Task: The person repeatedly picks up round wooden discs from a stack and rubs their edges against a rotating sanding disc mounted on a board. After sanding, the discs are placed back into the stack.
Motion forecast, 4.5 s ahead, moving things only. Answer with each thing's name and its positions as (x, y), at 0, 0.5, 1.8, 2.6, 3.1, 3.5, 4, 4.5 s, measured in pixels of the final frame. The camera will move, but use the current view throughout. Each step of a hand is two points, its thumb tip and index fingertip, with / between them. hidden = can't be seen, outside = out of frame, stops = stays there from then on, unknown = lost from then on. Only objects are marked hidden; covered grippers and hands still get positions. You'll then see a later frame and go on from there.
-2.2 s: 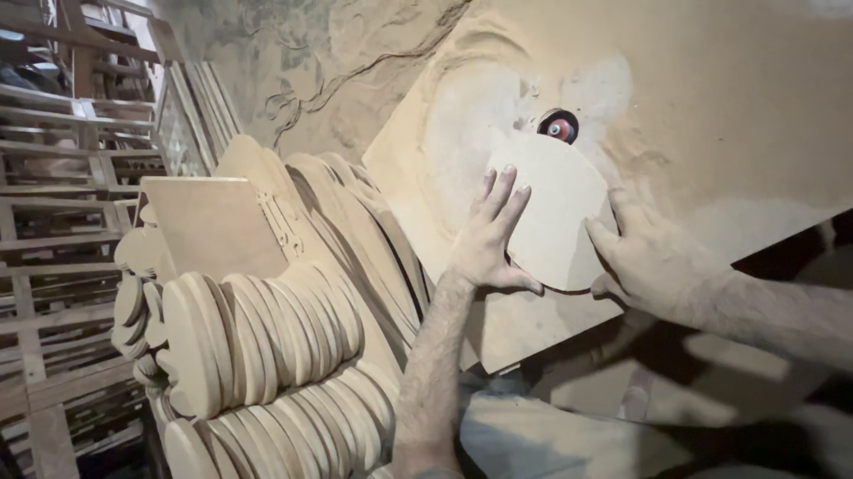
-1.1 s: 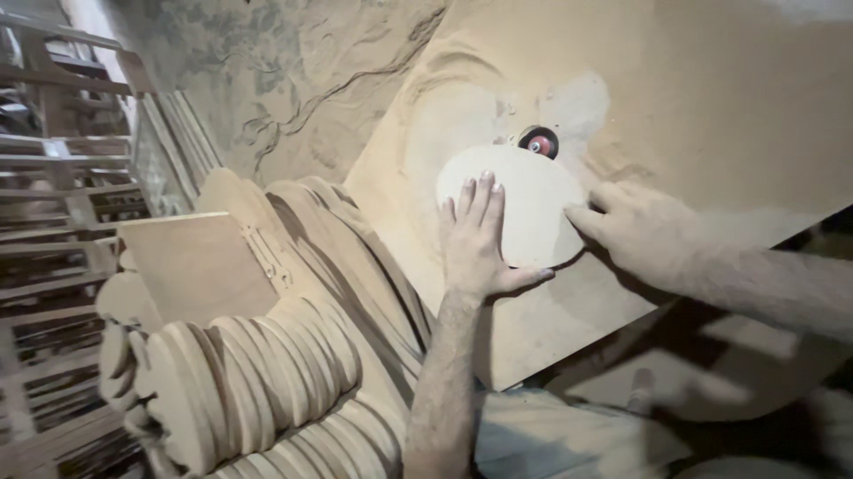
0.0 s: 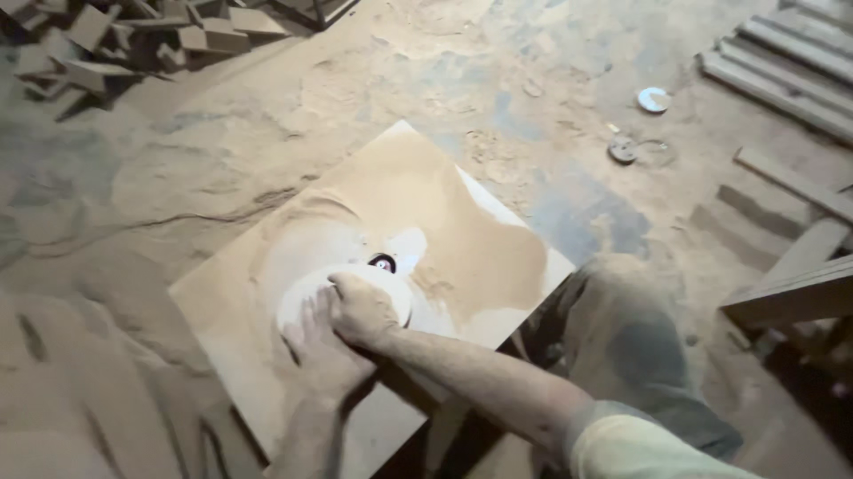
oval wooden disc: (344, 307) (362, 306) (370, 338) (387, 372) (366, 365) (368, 338) (354, 349) (363, 339)
left hand: (377, 343)/(334, 289) (369, 356)/(326, 287) (406, 379)/(338, 355) (394, 448)/(361, 373) (403, 406)/(337, 356) (406, 381)/(343, 339) (400, 402)/(333, 370) (379, 390)/(318, 350)
right hand: (334, 293)/(333, 281) (335, 289)/(334, 284) (328, 321)/(326, 308) (365, 331)/(363, 315) unknown

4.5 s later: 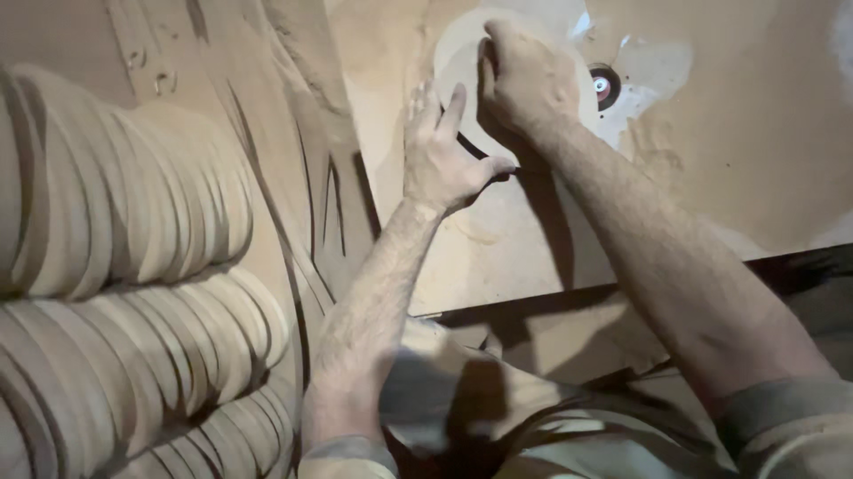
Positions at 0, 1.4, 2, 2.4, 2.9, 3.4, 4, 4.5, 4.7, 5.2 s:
oval wooden disc: (517, 96) (525, 73) (521, 70) (523, 86) (515, 117) (521, 65) (506, 79) (526, 81) (518, 107) (513, 73)
left hand: (510, 167)/(455, 88) (499, 141)/(484, 8) (515, 154)/(483, 97) (523, 173)/(480, 124) (471, 194)/(473, 101) (509, 163)/(471, 71) (510, 170)/(465, 101) (493, 168)/(449, 108) (468, 165)/(472, 27) (521, 158)/(443, 81)
right hand: (483, 45)/(489, 28) (466, 33)/outside (482, 53)/(476, 15) (461, 65)/(454, 35) (496, 86)/(501, 39) (493, 24)/outside (476, 29)/(493, 1) (479, 79)/(473, 45) (474, 72)/(467, 17) (475, 38)/outside

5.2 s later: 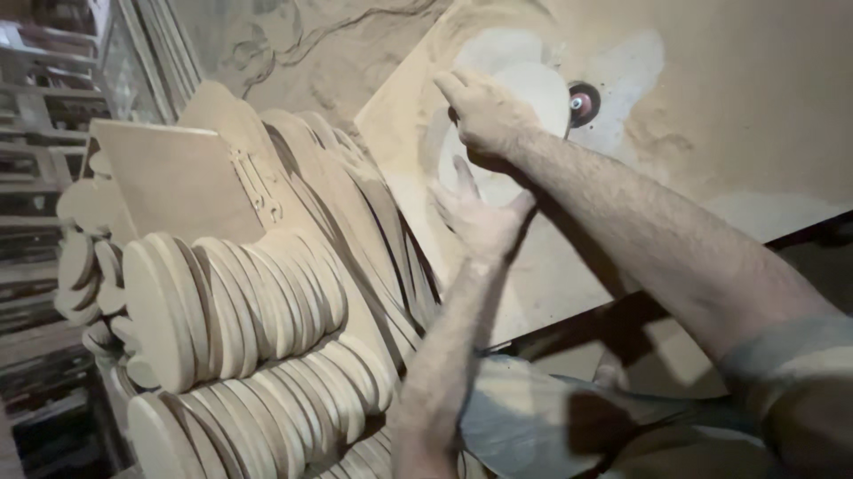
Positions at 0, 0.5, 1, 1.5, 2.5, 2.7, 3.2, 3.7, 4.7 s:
oval wooden disc: (504, 133) (517, 150) (523, 162) (501, 115) (499, 116) (501, 128) (497, 224) (479, 371) (151, 304)
left hand: (538, 194)/(453, 158) (589, 232)/(520, 187) (501, 226)/(483, 170) (495, 186)/(473, 164) (441, 161)/(423, 128) (478, 195)/(455, 167) (566, 314)/(491, 267) (506, 398)/(473, 378) (363, 345)/(387, 308)
right hand: (462, 123)/(443, 90) (467, 130)/(446, 101) (490, 146)/(484, 127) (469, 124)/(459, 81) (446, 115)/(424, 76) (452, 104)/(436, 68) (451, 217)/(430, 188) (497, 302)/(481, 270) (99, 306)/(144, 261)

